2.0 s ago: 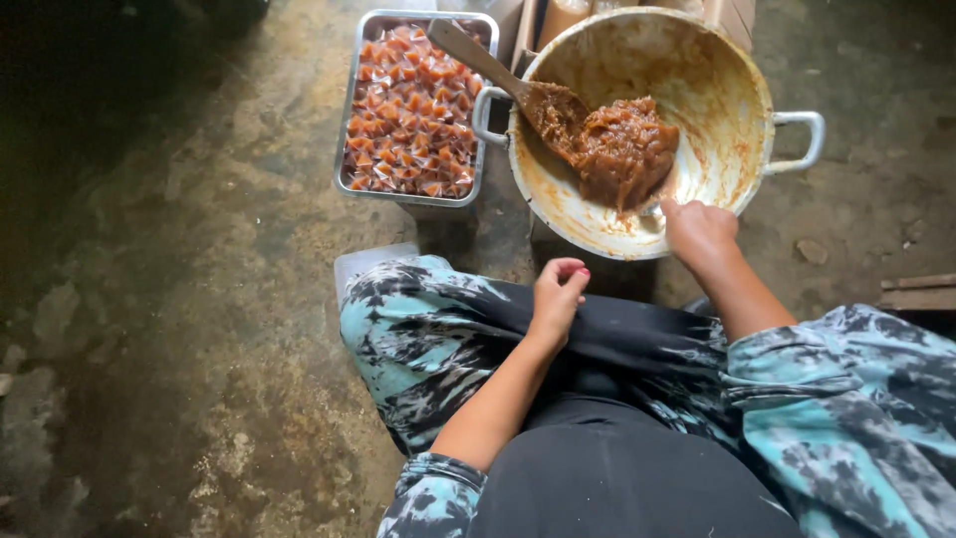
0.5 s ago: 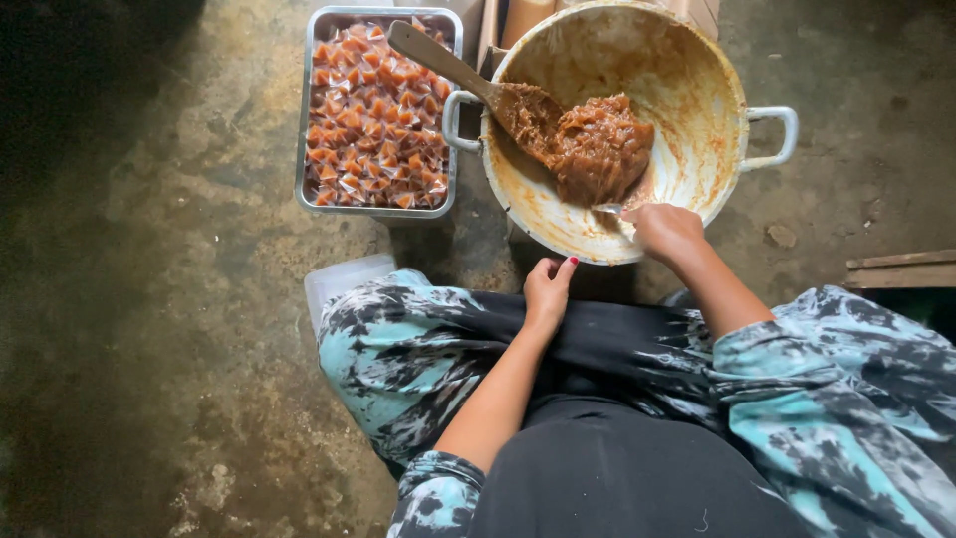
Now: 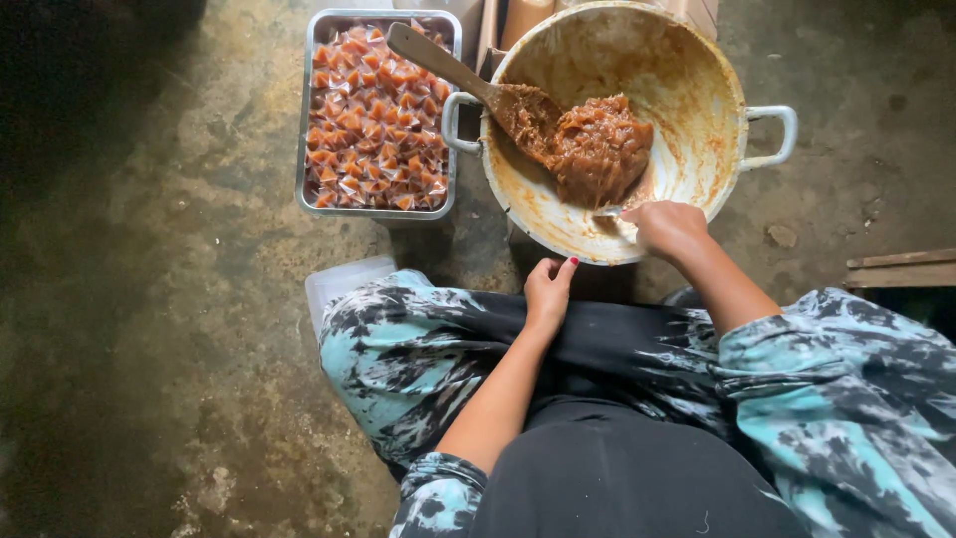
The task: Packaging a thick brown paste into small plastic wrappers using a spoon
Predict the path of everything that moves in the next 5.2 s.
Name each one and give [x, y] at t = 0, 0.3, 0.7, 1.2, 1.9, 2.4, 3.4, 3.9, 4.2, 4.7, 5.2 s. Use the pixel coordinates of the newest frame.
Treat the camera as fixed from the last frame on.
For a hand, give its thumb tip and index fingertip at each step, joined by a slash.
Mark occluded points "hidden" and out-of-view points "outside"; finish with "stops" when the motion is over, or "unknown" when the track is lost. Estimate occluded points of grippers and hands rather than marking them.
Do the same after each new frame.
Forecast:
small metal spoon: [617, 212] [621, 219] [628, 217] [627, 218] [611, 219] [621, 230] [635, 227] [648, 218] [642, 221] [654, 214] [662, 189]
left hand: [575, 259]/[569, 269] [575, 261]/[569, 270] [575, 260]/[569, 268] [575, 259]/[570, 269] [576, 261]/[570, 271] [576, 263]/[569, 271] [577, 261]/[570, 271] [574, 260]/[568, 269] [574, 259]/[566, 266] [584, 314]/[583, 314] [565, 381]/[556, 380]
right hand: [643, 225]/[621, 223] [655, 228]/[633, 227] [657, 224]/[641, 224] [652, 227]/[643, 229] [641, 229]/[635, 234] [646, 237]/[638, 244] [670, 243]/[650, 238] [674, 224]/[656, 224] [676, 229]/[657, 231] [689, 226]/[669, 213] [711, 214]/[677, 196]

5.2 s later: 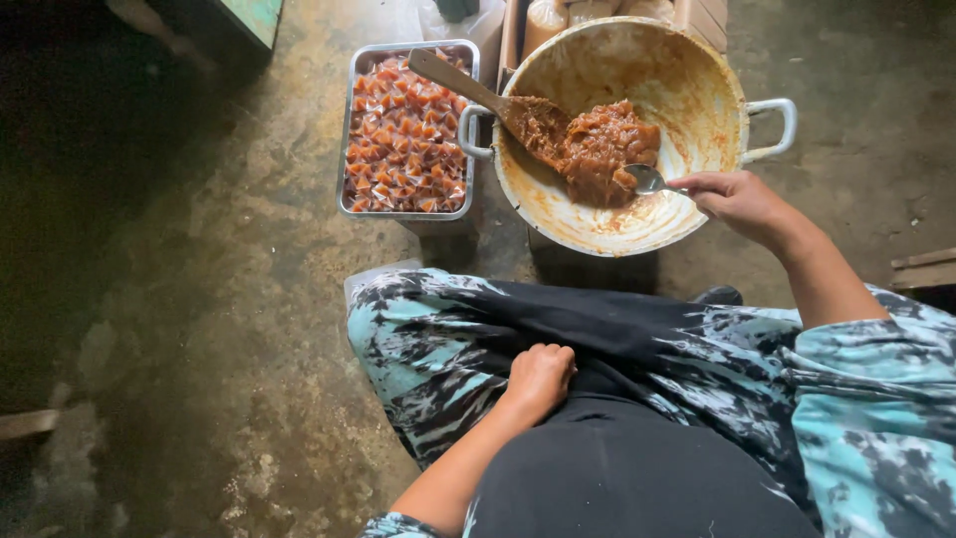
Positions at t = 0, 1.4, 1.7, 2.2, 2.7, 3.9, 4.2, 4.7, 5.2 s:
small metal spoon: [656, 182] [641, 222] [646, 239] [651, 243] [656, 234] [688, 194] [670, 203] [645, 221] [645, 221]
small clear plastic wrapper: hidden [605, 214] [605, 218] [606, 218] [601, 222] [580, 218] [581, 221] [594, 229] [611, 250]
left hand: [571, 369]/[563, 368] [614, 241]/[590, 195] [616, 242]/[589, 194] [610, 246]/[587, 199] [602, 249]/[578, 204] [577, 240]/[553, 200] [577, 249]/[554, 204] [569, 229]/[574, 216] [592, 241]/[593, 238]
right hand: [704, 203]/[670, 189] [666, 270]/[657, 243] [667, 271]/[654, 249] [671, 272]/[655, 251] [688, 261]/[669, 240] [718, 237]/[703, 213] [695, 225]/[692, 222] [627, 250]/[619, 229] [641, 255]/[615, 233]

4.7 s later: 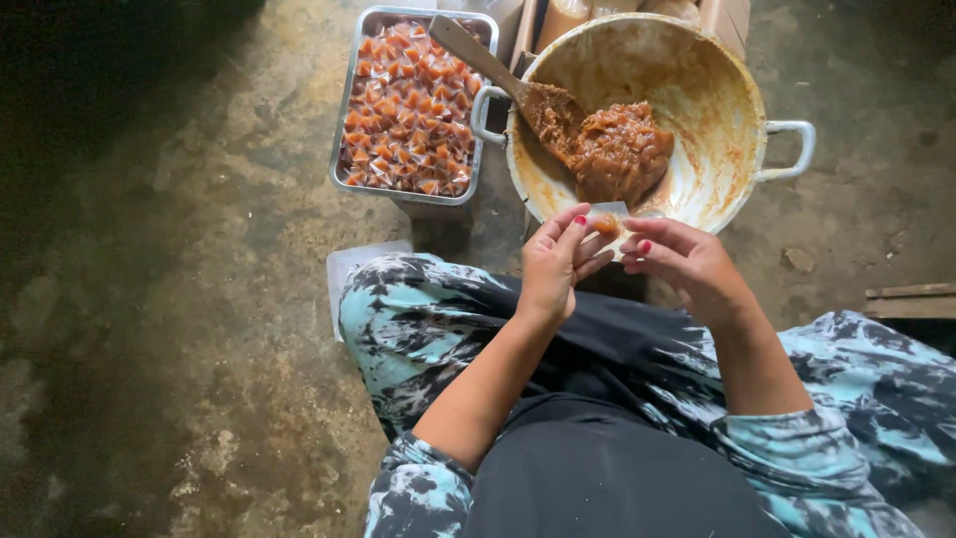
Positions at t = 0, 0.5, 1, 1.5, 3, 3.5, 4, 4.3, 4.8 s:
small clear plastic wrapper: [606, 223] [622, 247] [635, 242] [655, 240] [681, 281] [669, 265] [664, 288] [665, 283] [670, 256]
left hand: [581, 220]/[586, 207] [602, 235]/[602, 232] [639, 256]/[638, 222] [645, 247]/[652, 220] [678, 298]/[680, 267] [642, 261]/[657, 242] [655, 266]/[658, 258] [655, 256]/[658, 253] [656, 239]/[657, 222]
right hand: [638, 248]/[631, 226] [653, 255]/[631, 229] [671, 255]/[651, 202] [679, 253]/[685, 245] [723, 273]/[650, 226] [682, 275]/[692, 254] [691, 263]/[685, 270] [689, 251]/[680, 263] [677, 261]/[678, 229]

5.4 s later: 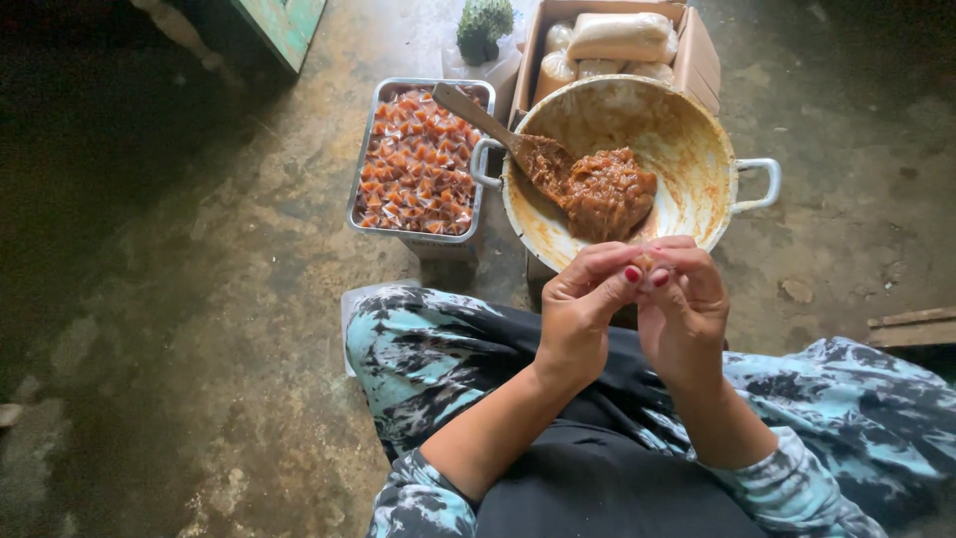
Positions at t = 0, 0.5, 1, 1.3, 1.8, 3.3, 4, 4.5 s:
left hand: [635, 267]/[633, 249] [640, 270]/[642, 259] [609, 257]/[614, 245] [641, 274]/[640, 255] [640, 274]/[637, 259] [627, 259]/[621, 235] [643, 271]/[644, 258] [634, 272]/[632, 252]

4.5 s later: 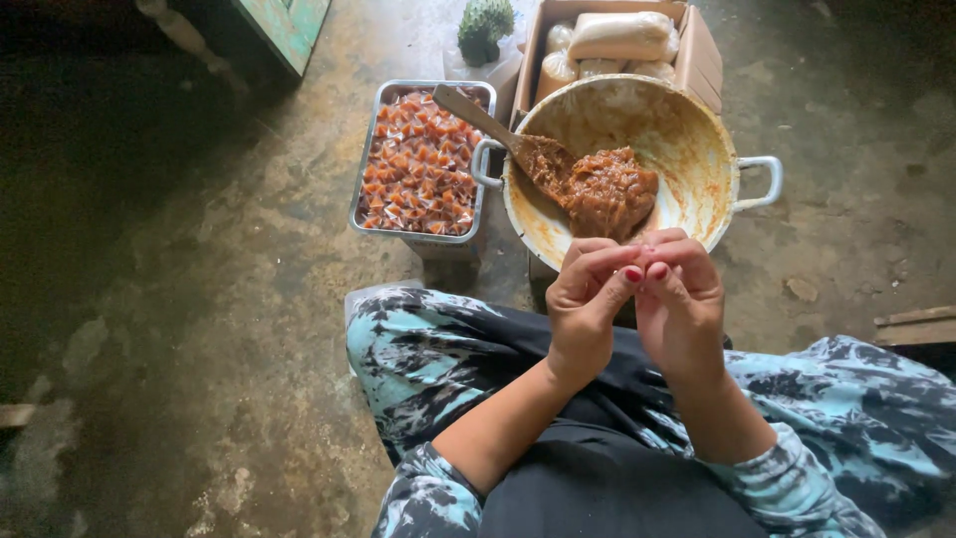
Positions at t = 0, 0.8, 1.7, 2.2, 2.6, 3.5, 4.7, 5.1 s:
small metal spoon: hidden hidden [635, 241] [615, 239] [609, 245] [614, 255] [632, 263] [621, 251]
small clear plastic wrapper: [644, 262] [616, 253] hidden hidden hidden hidden hidden hidden
left hand: [634, 268]/[631, 248] [610, 260]/[609, 249] [556, 278]/[545, 272] [580, 290]/[575, 300] [580, 289]/[574, 296] stops
right hand: [661, 264]/[654, 260] [630, 257]/[628, 256] [642, 231]/[660, 252] [614, 236]/[636, 256] [617, 246]/[628, 262] [636, 259]/[627, 266] [665, 270]/[647, 269] [642, 260]/[629, 258]

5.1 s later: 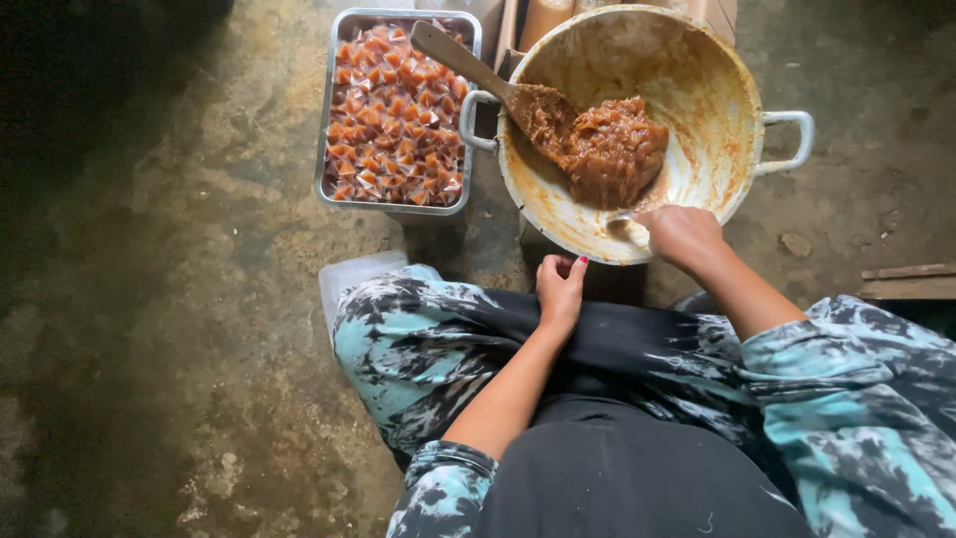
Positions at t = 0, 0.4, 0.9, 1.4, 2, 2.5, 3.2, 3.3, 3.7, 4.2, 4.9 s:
small metal spoon: [627, 215] [636, 215] [635, 222] [650, 218] [657, 199] [664, 203] [669, 209] [676, 203] [714, 230] [680, 243] [700, 263]
small clear plastic wrapper: hidden hidden hidden hidden hidden hidden hidden [598, 342] [643, 230] [649, 230] [669, 247]
left hand: [585, 259]/[569, 265] [584, 259]/[569, 266] [585, 259]/[569, 265] [608, 289]/[602, 286] [591, 389]/[594, 381] [588, 397]/[590, 391] [597, 357]/[604, 356] [599, 332]/[614, 313] [628, 251]/[631, 233] [655, 261]/[635, 204] [680, 277]/[654, 217]
right hand: [650, 226]/[635, 223] [657, 226]/[646, 228] [656, 230]/[647, 235] [683, 229]/[664, 217] [685, 216]/[670, 201] [691, 225]/[674, 210] [695, 231]/[679, 213] [704, 230]/[690, 208] [731, 278]/[723, 243] [700, 289]/[699, 255] [698, 295]/[699, 270]

